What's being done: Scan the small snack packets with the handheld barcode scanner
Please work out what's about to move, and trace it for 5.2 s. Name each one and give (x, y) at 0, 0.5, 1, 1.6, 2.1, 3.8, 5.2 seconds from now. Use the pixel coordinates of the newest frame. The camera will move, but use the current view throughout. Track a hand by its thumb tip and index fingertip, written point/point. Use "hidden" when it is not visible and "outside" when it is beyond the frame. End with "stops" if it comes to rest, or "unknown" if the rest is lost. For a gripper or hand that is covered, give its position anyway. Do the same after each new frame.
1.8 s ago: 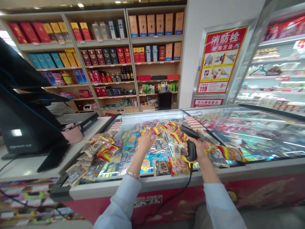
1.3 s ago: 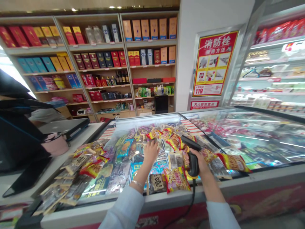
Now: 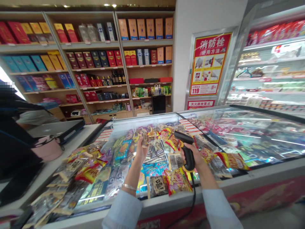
black and yellow barcode scanner: (187, 149) (183, 155) (184, 156) (185, 156) (186, 153) (120, 151) (175, 149)
small clear snack packet with tan edges: (142, 137) (144, 135) (147, 137) (152, 137) (151, 135) (76, 156) hidden
left hand: (143, 137)/(146, 134) (148, 140)/(146, 137) (149, 143)/(145, 135) (152, 143)/(147, 134) (151, 143)/(147, 135) (89, 147)/(90, 147) (142, 153)/(143, 149)
right hand: (184, 144)/(183, 148) (180, 148)/(180, 151) (181, 150)/(179, 152) (181, 149)/(180, 152) (183, 148)/(182, 151) (117, 147)/(116, 151) (173, 142)/(174, 145)

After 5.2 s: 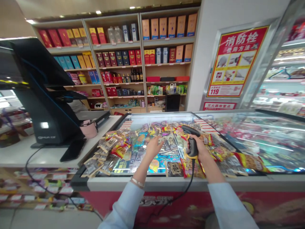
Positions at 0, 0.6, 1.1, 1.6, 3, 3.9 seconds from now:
black and yellow barcode scanner: (192, 141) (192, 139) (192, 140) (191, 141) (185, 135) (147, 139)
small clear snack packet with tan edges: hidden (156, 131) (158, 130) (158, 122) hidden (121, 134)
left hand: (162, 142)/(161, 139) (160, 135)/(155, 130) (158, 134)/(155, 129) (159, 127)/(155, 124) unknown
right hand: (191, 135)/(191, 138) (188, 132)/(190, 137) (189, 133)/(189, 139) (188, 135)/(188, 138) (181, 129)/(182, 133) (145, 134)/(145, 138)

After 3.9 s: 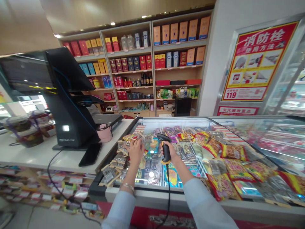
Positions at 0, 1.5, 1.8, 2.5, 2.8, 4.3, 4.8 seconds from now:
black and yellow barcode scanner: (165, 147) (165, 148) (188, 141) (223, 149) (217, 148) stops
small clear snack packet with tan edges: hidden hidden hidden (189, 137) (181, 139) (180, 132) (187, 132)
left hand: (143, 144)/(142, 140) (141, 141)/(139, 137) (160, 137)/(159, 131) (189, 143)/(185, 134) (183, 143)/(182, 140) (183, 138)/(180, 130) (185, 141)/(184, 130)
right hand: (163, 141)/(163, 145) (163, 142)/(163, 147) (186, 135)/(186, 140) (219, 142)/(219, 147) (212, 142)/(214, 146) stops

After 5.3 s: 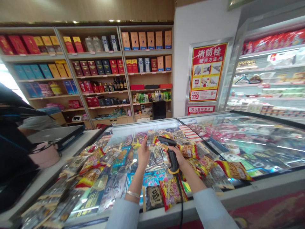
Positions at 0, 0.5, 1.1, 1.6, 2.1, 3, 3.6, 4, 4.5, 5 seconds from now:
black and yellow barcode scanner: (171, 153) (172, 152) (174, 151) (153, 153) (117, 168) (116, 171) (125, 165) (155, 153) (186, 150) hidden
small clear snack packet with tan edges: (150, 138) (148, 138) (149, 139) (111, 148) (71, 166) (72, 166) (68, 168) stops
left hand: (147, 148)/(147, 137) (144, 147)/(144, 137) (144, 149)/(146, 138) (107, 159)/(105, 145) (70, 172)/(68, 165) (71, 172)/(69, 166) (85, 165)/(75, 158) (120, 155)/(113, 147) (149, 153)/(145, 144) (169, 159)/(168, 153)
right hand: (168, 146)/(168, 152) (169, 145)/(170, 151) (171, 145)/(171, 150) (150, 146)/(150, 154) (115, 160)/(113, 167) (114, 163)/(113, 169) (122, 157)/(122, 163) (152, 146)/(152, 152) (182, 145)/(182, 150) unknown

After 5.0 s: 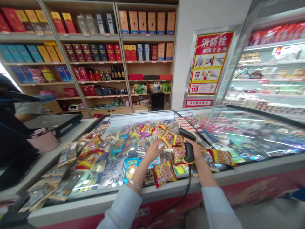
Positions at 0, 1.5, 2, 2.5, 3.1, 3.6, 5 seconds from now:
black and yellow barcode scanner: hidden (187, 146) (188, 144) (169, 147) (165, 150) (162, 147) (112, 169)
small clear snack packet with tan edges: (161, 146) (157, 141) (155, 134) (139, 132) (139, 132) (134, 132) (70, 172)
left hand: (164, 146)/(163, 141) (160, 148)/(154, 132) (157, 141)/(148, 127) (141, 138)/(134, 125) (141, 138)/(133, 125) (137, 140)/(127, 126) (81, 171)/(85, 167)

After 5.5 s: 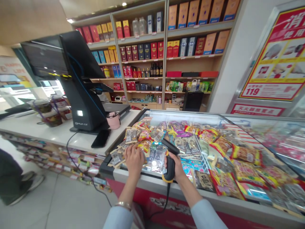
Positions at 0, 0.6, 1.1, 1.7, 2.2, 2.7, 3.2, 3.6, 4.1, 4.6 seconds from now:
black and yellow barcode scanner: (170, 159) (172, 158) (209, 163) (289, 179) (283, 180) (282, 180) (271, 167) (247, 164) stops
small clear snack packet with tan edges: (131, 151) (131, 151) (132, 151) (141, 157) stops
small clear packet of dark snack: (221, 163) (221, 163) (221, 163) (221, 163) (222, 162) (210, 152) (196, 133) stops
left hand: (140, 151)/(142, 150) (139, 151)/(141, 151) (140, 149)/(141, 146) (212, 151)/(213, 143) (224, 166)/(220, 153) (215, 159)/(212, 151) (198, 137)/(191, 132) (198, 138)/(194, 131) stops
right hand: (168, 152)/(165, 154) (171, 152)/(168, 154) (208, 155)/(202, 155) (289, 172)/(275, 169) (285, 174)/(273, 172) (284, 173)/(272, 173) (268, 159)/(264, 164) (246, 157)/(242, 161) (243, 155)/(240, 161) (242, 156)/(240, 161)

